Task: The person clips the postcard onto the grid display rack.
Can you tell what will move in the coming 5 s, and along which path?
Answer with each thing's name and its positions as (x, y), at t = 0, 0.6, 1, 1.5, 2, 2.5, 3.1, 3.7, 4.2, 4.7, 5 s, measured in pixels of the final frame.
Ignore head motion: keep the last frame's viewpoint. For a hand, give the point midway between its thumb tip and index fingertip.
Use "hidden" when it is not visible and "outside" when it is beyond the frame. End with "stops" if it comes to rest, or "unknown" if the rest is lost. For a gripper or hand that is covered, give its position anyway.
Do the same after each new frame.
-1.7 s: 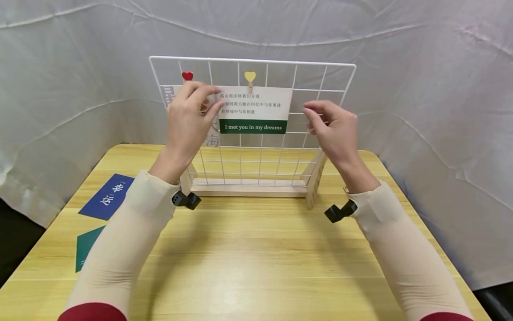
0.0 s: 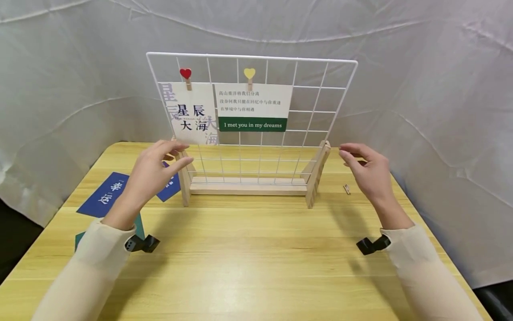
left hand: (193, 154) (171, 165) (157, 176) (149, 195) (143, 197) (137, 186) (121, 187) (108, 191) (105, 197) (103, 199) (102, 203)
right hand: (342, 150) (354, 168) (356, 174) (354, 178) (355, 178) (352, 180) (348, 183) stops

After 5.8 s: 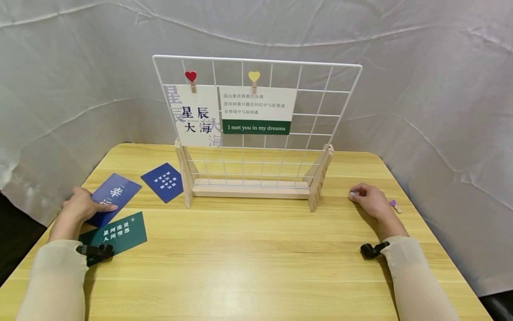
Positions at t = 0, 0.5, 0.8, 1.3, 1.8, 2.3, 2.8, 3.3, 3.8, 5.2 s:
blue postcard with two large characters 幸运: (112, 199) (110, 199) (111, 197) (112, 190) (113, 181) (118, 176) (127, 171) (136, 169) (146, 170) (165, 162)
light blue heart clothespin: (352, 194) (355, 194) (355, 194) (353, 194) (353, 191) (355, 186) (357, 181) (357, 178) (355, 176) (353, 174)
left hand: (99, 201) (97, 197) (94, 193) (93, 186) (99, 177) (104, 173) (113, 170) (121, 169) (128, 172) (147, 162)
right hand: (351, 193) (354, 193) (353, 193) (353, 190) (355, 186) (357, 182) (358, 178) (358, 176) (358, 174) (356, 170)

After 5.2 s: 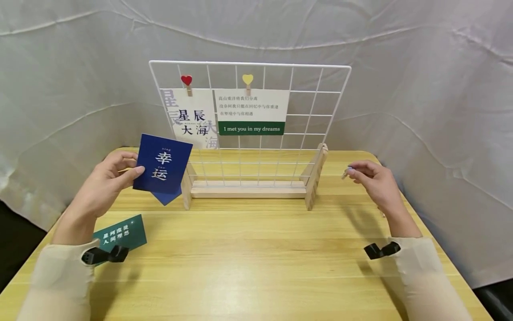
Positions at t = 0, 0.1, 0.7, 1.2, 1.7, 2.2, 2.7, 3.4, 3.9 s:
blue postcard with two large characters 幸运: (163, 164) (166, 164) (184, 161) (200, 157) (219, 153) (238, 149) (259, 138) (280, 128) (292, 123)
light blue heart clothespin: (347, 172) (346, 171) (341, 161) (338, 155) (335, 144) (332, 136) (329, 122) (328, 101) (327, 88)
left hand: (145, 164) (149, 165) (167, 161) (183, 157) (201, 155) (222, 150) (241, 141) (263, 132) (276, 126)
right hand: (350, 168) (350, 167) (343, 158) (340, 152) (337, 142) (336, 133) (332, 119) (331, 97) (331, 84)

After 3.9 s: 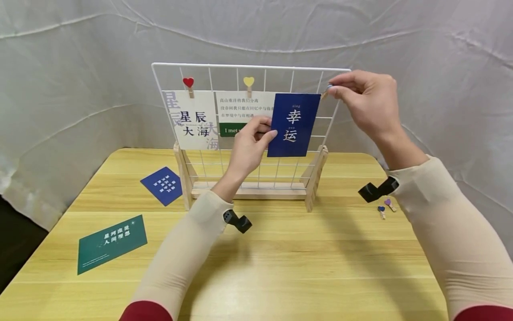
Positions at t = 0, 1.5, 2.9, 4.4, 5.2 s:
blue postcard with two large characters 幸运: (293, 125) (310, 123) stops
light blue heart clothespin: (327, 91) (314, 84) (309, 89) stops
left hand: (276, 128) (293, 126) (292, 127) (283, 146) (269, 164)
right hand: (330, 86) (316, 77) (311, 81) (345, 121) (357, 144)

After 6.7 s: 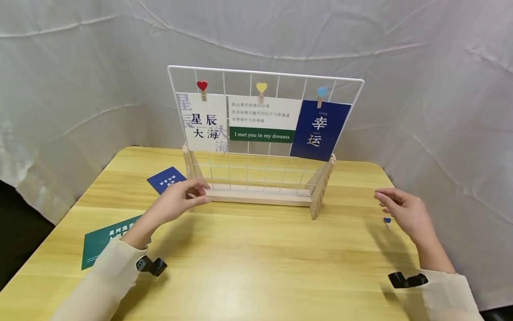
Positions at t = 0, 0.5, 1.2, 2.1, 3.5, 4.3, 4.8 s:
dark green postcard with white text: (108, 241) (108, 241) (108, 241) (117, 240) (115, 240) (117, 237) (119, 234)
left hand: (212, 194) (187, 204) (163, 207) (124, 230) (109, 238) (104, 237) (110, 229)
right hand: (379, 193) (381, 200) (383, 205) (384, 210) (384, 214) stops

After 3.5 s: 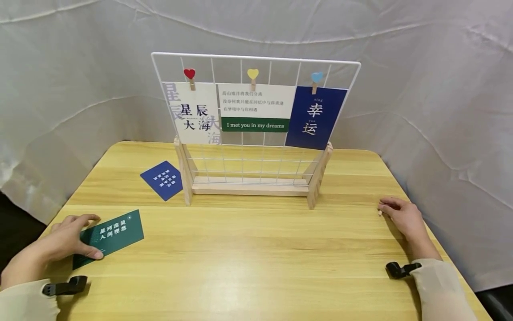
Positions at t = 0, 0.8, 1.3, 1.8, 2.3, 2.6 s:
dark green postcard with white text: (109, 237) (111, 234) (113, 231) (124, 226) (129, 221) (130, 219)
dark blue heart clothespin: (381, 211) (381, 212) (377, 212) (373, 209) (371, 205) (371, 203)
left hand: (104, 235) (99, 234) (104, 226) (110, 218) (110, 213) (112, 210)

